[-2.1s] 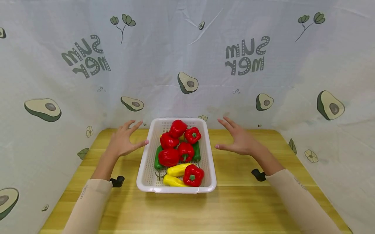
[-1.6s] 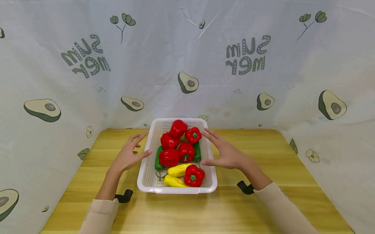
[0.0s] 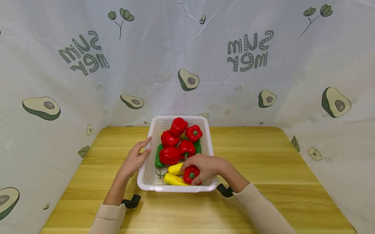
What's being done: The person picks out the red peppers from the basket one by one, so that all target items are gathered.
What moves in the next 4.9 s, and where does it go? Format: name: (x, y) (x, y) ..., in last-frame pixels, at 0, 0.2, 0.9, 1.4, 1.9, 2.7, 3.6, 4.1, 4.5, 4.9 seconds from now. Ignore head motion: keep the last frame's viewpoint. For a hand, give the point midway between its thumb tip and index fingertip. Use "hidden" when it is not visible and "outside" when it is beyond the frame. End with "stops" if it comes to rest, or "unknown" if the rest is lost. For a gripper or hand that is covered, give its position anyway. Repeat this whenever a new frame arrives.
red bell pepper: (192, 175) (191, 174) (189, 171) (187, 168) (187, 162) (201, 146) (223, 134) (224, 137) stops
right hand: (193, 181) (191, 179) (188, 174) (189, 172) (190, 163) (207, 146) (232, 133) stops

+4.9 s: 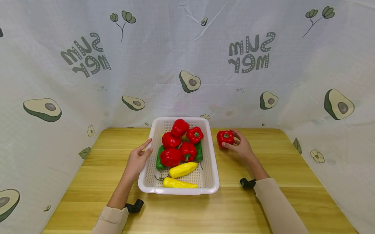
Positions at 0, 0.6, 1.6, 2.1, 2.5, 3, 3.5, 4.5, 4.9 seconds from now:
red bell pepper: (188, 152) (188, 152) (188, 152) (188, 152) (188, 152) (187, 152) (187, 155) (184, 157) (180, 155)
right hand: (235, 136) (239, 132) (208, 135) (194, 139) (189, 142) (188, 149) (188, 155) (185, 154) (184, 154)

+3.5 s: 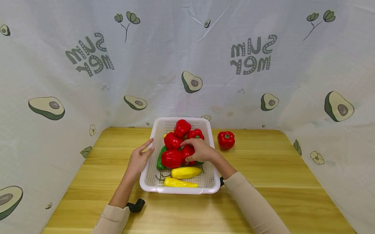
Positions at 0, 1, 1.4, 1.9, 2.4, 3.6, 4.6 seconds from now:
red bell pepper: (189, 155) (187, 156) (183, 154) (182, 154) (184, 149) (209, 139) (243, 134)
right hand: (189, 155) (187, 154) (185, 154) (186, 156) (188, 148) (217, 138) (253, 131)

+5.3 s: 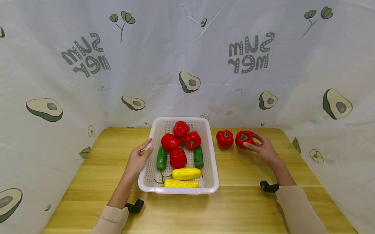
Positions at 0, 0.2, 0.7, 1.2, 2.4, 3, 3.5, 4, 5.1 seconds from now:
right hand: (255, 136) (255, 137) (252, 138) (254, 137) (201, 139) (184, 148) (181, 159) (186, 162) (187, 152)

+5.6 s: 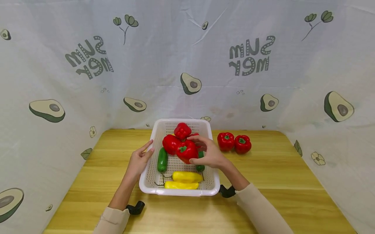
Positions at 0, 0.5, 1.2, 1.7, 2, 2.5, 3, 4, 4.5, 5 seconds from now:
red bell pepper: (187, 151) (198, 147) (226, 146) (228, 154) (227, 156) (228, 157) (229, 156) stops
right hand: (195, 150) (208, 148) (236, 147) (238, 155) (237, 157) (237, 157) (238, 156) (223, 136) (204, 125) (193, 119)

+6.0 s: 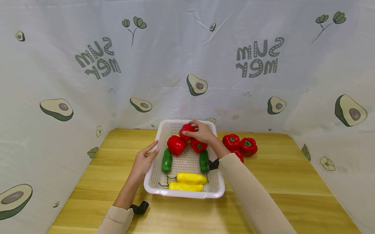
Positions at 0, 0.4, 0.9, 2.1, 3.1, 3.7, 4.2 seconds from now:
red bell pepper: (187, 132) (186, 133) (186, 133) (187, 133) (194, 138) (209, 139) (227, 141)
right hand: (194, 128) (194, 131) (192, 132) (194, 128) (202, 135) (220, 137) (237, 139)

